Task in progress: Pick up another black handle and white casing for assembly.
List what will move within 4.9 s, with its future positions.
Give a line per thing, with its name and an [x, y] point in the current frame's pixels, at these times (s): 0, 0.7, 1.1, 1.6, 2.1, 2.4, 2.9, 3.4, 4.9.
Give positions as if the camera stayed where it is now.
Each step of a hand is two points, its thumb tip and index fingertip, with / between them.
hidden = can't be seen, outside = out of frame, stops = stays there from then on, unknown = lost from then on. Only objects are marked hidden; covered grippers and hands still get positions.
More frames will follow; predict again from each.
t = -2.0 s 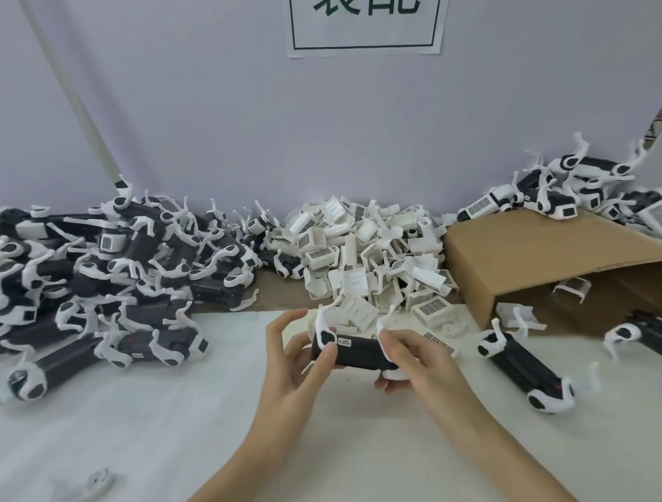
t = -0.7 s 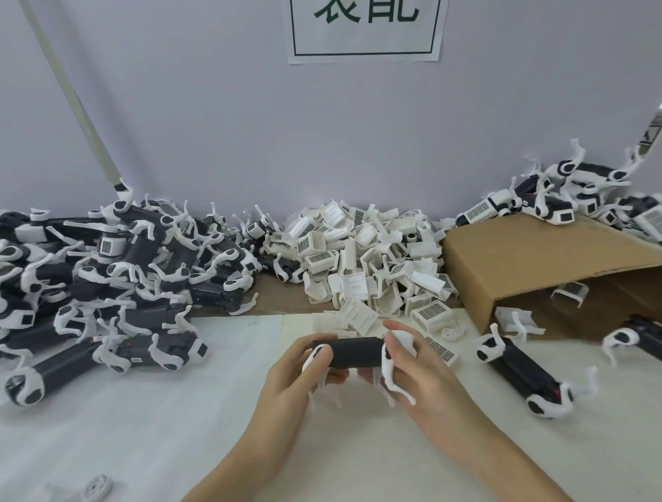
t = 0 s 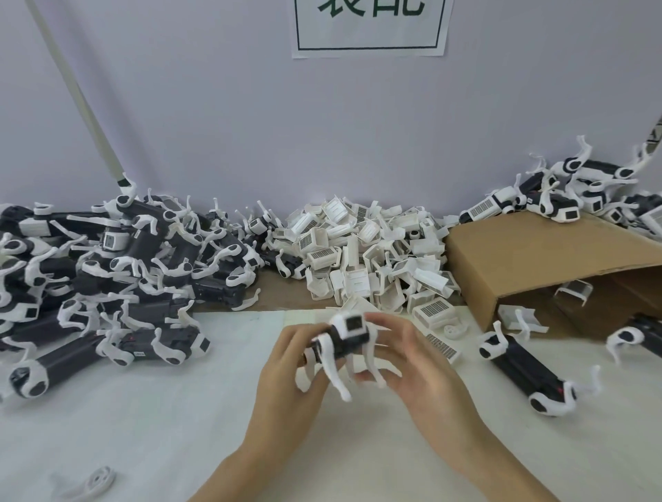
black toy body with white legs: [339, 342] [379, 341] [361, 346] [350, 354] [339, 343] [355, 340] [355, 342] [350, 334] [344, 348]
left hand: [334, 360]/[336, 333] [346, 387]/[356, 327] [312, 322]/[334, 331] [341, 390]/[329, 318] [318, 336]/[319, 333] [316, 328]/[337, 323] [320, 324]/[337, 320] [322, 341]/[315, 306] [329, 342]/[325, 333]
right hand: [398, 330]/[366, 319] [393, 359]/[383, 321] [376, 365]/[375, 330] [368, 388]/[374, 329] [375, 349]/[368, 334] [399, 336]/[372, 335] [393, 337]/[373, 339] [370, 346]/[384, 314] [381, 334]/[368, 338]

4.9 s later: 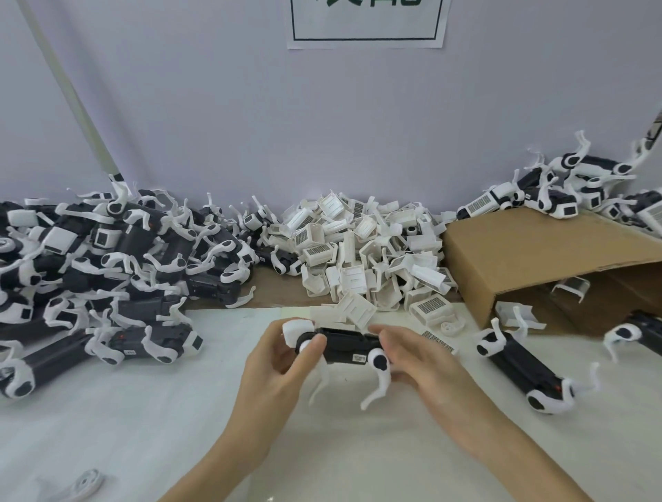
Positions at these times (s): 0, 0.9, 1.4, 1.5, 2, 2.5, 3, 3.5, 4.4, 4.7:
black toy body with white legs: [339, 346] [335, 332] [340, 342] [346, 350] [332, 348] [342, 354] [342, 356] [343, 363] [344, 364] [340, 356]
white casing with grille print: [356, 309] [356, 309] [356, 309] [356, 309] [354, 303] [394, 319] [347, 341] [343, 349] stops
left hand: [325, 341]/[320, 331] [300, 330]/[309, 316] [312, 343]/[317, 325] [319, 349]/[323, 328] [308, 341]/[314, 330] [316, 348]/[320, 330] [324, 353]/[329, 318] [344, 364]/[344, 336] [348, 369]/[342, 345] [345, 372]/[342, 349]
right hand: [377, 332]/[365, 335] [402, 321]/[381, 313] [425, 355]/[418, 322] [419, 351]/[417, 323] [348, 319]/[366, 295] [384, 333]/[396, 311] [353, 359]/[339, 317] [354, 380]/[343, 329] [357, 377]/[352, 330] [374, 346]/[354, 315]

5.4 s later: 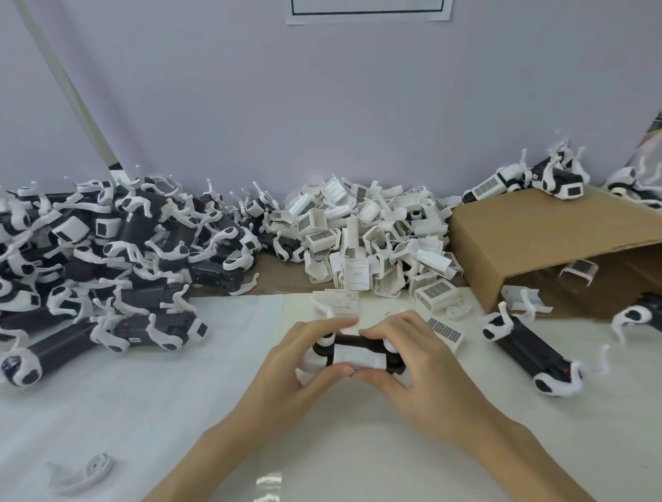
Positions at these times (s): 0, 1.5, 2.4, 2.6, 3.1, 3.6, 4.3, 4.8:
black toy body with white legs: [354, 351] [338, 326] [352, 362] [353, 362] [353, 361] [354, 360] [354, 361] [362, 343]
white casing with grille print: [359, 357] [343, 330] [354, 369] [353, 369] [352, 368] [355, 367] [353, 369] [355, 346]
left hand: [350, 359]/[353, 323] [344, 347]/[316, 323] [346, 377]/[343, 344] [343, 367]/[342, 344] [341, 357]/[340, 343] [350, 372]/[341, 350] [344, 369]/[339, 350] [330, 339]/[325, 313]
right hand: [354, 369]/[365, 341] [357, 348]/[385, 279] [346, 381]/[355, 348] [350, 372]/[350, 347] [353, 361]/[353, 350] [357, 362]/[351, 344] [354, 363]/[351, 350] [375, 327]/[374, 301]

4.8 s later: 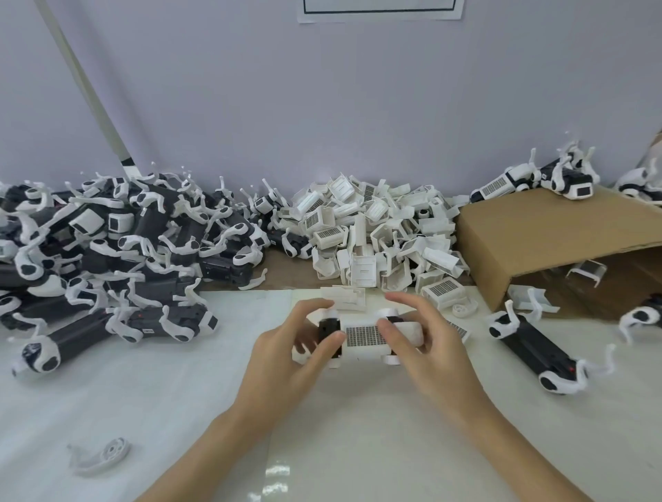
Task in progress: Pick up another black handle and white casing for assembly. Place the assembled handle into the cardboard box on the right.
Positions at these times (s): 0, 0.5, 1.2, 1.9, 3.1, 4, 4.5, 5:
black toy body with white legs: [369, 337] [373, 344] [390, 327] [370, 323] hidden hidden hidden hidden
white casing with grille print: [365, 338] [371, 341] [396, 324] [386, 313] hidden hidden hidden hidden
black toy body with white legs: [292, 243] [292, 243] [292, 243] [292, 243] [292, 243] [317, 261] [387, 326] [371, 334]
left hand: [339, 333]/[333, 307] [364, 360]/[352, 323] [383, 406]/[392, 346] [370, 354]/[350, 295] [331, 305]/[332, 297] [330, 279]/[303, 255] [381, 345]/[355, 306] [358, 317]/[352, 315]
right hand: [383, 322]/[382, 297] [379, 323]/[379, 320] [379, 324]/[372, 323] [388, 333]/[379, 298] [460, 276]/[423, 283] [425, 300]/[397, 311] [417, 293]/[369, 319] [390, 312]/[378, 314]

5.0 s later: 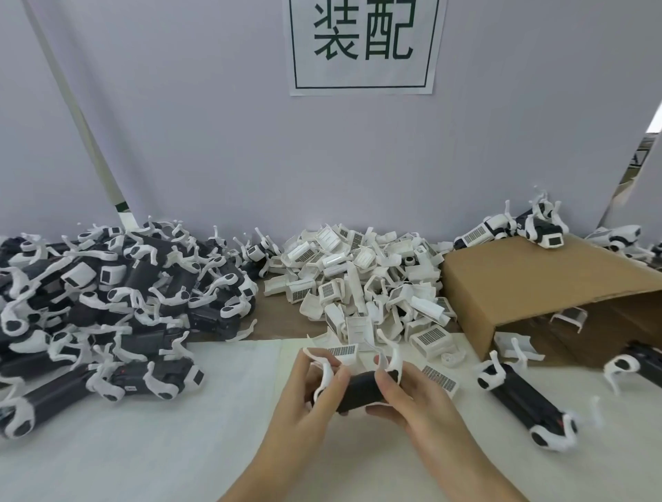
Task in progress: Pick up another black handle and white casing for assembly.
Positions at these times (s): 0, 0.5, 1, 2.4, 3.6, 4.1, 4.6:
black toy body with white legs: [358, 390] [359, 371] [374, 364] [363, 380] [360, 382] [374, 393] [359, 388]
left hand: [345, 373]/[339, 369] [353, 404]/[342, 343] [324, 388]/[339, 342] [355, 395]/[340, 343] [334, 366]/[332, 337] [364, 406]/[355, 344] [348, 385]/[334, 372]
right hand: [377, 366]/[366, 366] [422, 333]/[377, 334] [410, 353]/[380, 355] [365, 407]/[372, 357] [378, 393]/[380, 342] [413, 348]/[384, 382] [373, 397]/[368, 359]

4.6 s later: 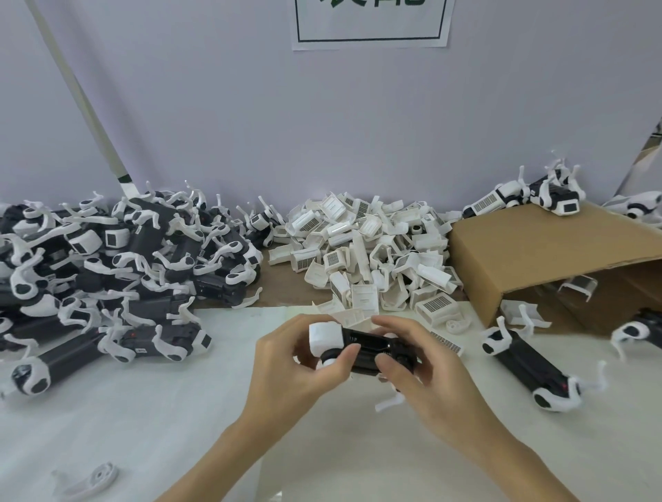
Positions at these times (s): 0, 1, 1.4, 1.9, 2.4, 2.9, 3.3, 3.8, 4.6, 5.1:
black toy body with white legs: [364, 350] [355, 339] [315, 323] [322, 340] [347, 362] [346, 355] [347, 360] [354, 365] [362, 354] [368, 359]
white casing with grille print: hidden [368, 367] [368, 367] [398, 354] [392, 338] [379, 333] [356, 346] [362, 363] [367, 364] [375, 368]
left hand: [353, 347]/[340, 336] [345, 332]/[340, 327] [283, 311]/[287, 311] [293, 317]/[296, 319] [321, 332]/[324, 328] [309, 333]/[318, 324] [315, 332]/[321, 323] [347, 348]/[337, 312] [352, 355]/[351, 317] [358, 356]/[356, 325]
right hand: [378, 359]/[373, 323] [382, 351]/[376, 328] [396, 341]/[376, 320] [387, 352]/[390, 347] [399, 328]/[387, 345] [395, 344]/[385, 319] [373, 358]/[361, 330] [364, 393]/[366, 346] [377, 368]/[371, 350] [360, 390]/[363, 346]

